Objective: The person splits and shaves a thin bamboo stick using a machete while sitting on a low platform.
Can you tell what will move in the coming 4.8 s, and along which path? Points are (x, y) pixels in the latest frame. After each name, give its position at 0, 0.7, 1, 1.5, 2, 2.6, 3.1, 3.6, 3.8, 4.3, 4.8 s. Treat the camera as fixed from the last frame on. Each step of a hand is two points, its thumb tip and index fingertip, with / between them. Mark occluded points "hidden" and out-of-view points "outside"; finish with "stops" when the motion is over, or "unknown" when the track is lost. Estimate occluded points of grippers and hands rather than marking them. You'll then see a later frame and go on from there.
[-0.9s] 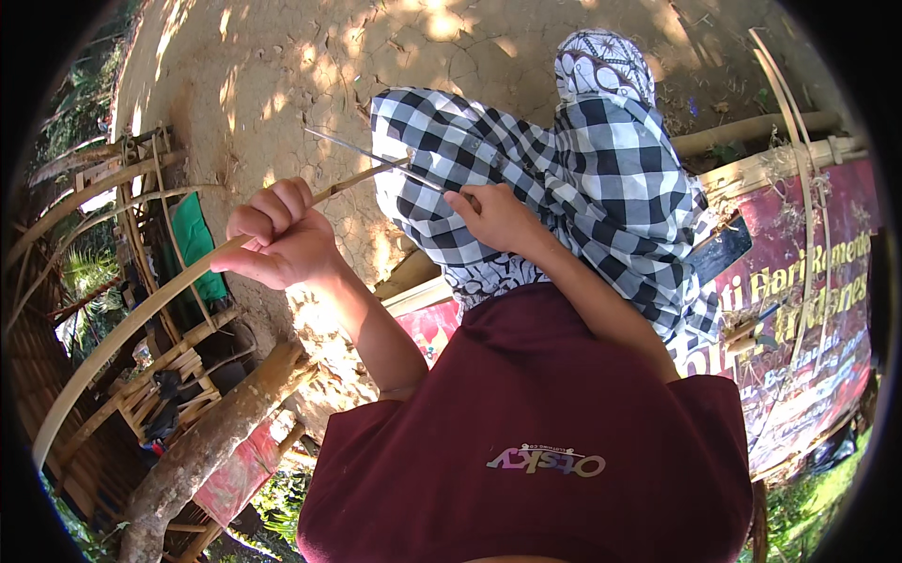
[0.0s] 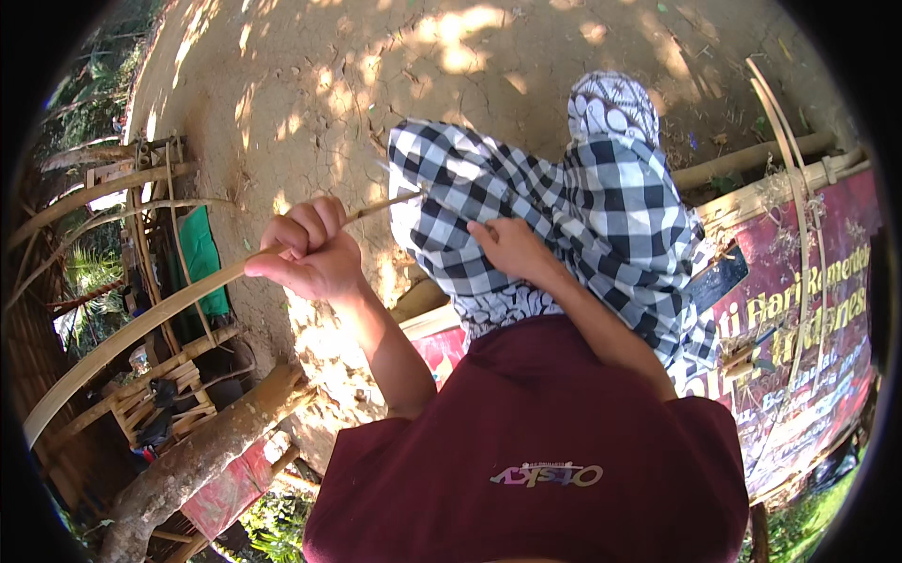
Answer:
long thin bamboo strip: (197, 291) (96, 307) (84, 261) (300, 35) (420, 11) (302, 100) (450, 82) (498, 35) (415, 82) (406, 64) (534, 9)
machete with wooden handle: (427, 193) (437, 197) (462, 169) (469, 70) (444, 184) hidden (452, 38) (496, 156) hidden hidden (476, 168)
left hand: (237, 281)/(302, 256) (128, 292)/(182, 259) (143, 251)/(204, 235) (356, 134)/(410, 167) (478, 173)/(487, 219) (366, 198)/(415, 228) (473, 170)/(496, 196) (515, 172)/(540, 188) (460, 198)/(488, 215) (453, 174)/(481, 159) (550, 181)/(569, 197)
right hand: (472, 227)/(490, 245) (477, 230)/(499, 243) (499, 202)/(508, 225) (546, 172)/(549, 174) (537, 209)/(572, 145) unknown

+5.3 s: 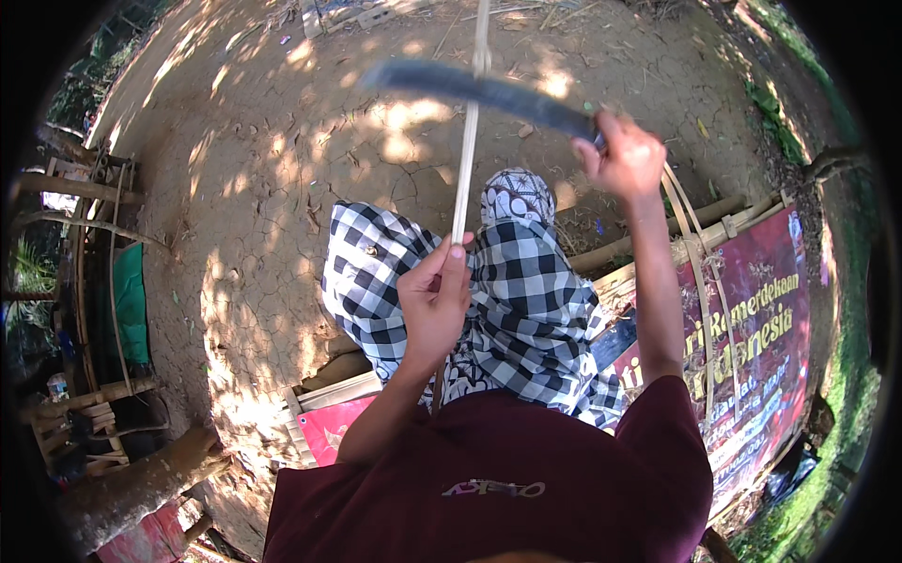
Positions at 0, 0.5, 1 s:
long thin bamboo strip: (469, 141) (377, 131) (395, 81)
machete with wooden handle: (507, 99) (718, 57) (354, 285)
left hand: (453, 251)/(467, 235) (383, 246)/(409, 258) (408, 261)/(418, 251)
right hand: (566, 135)/(600, 131) (714, 120)/(690, 126) (428, 289)/(452, 238)

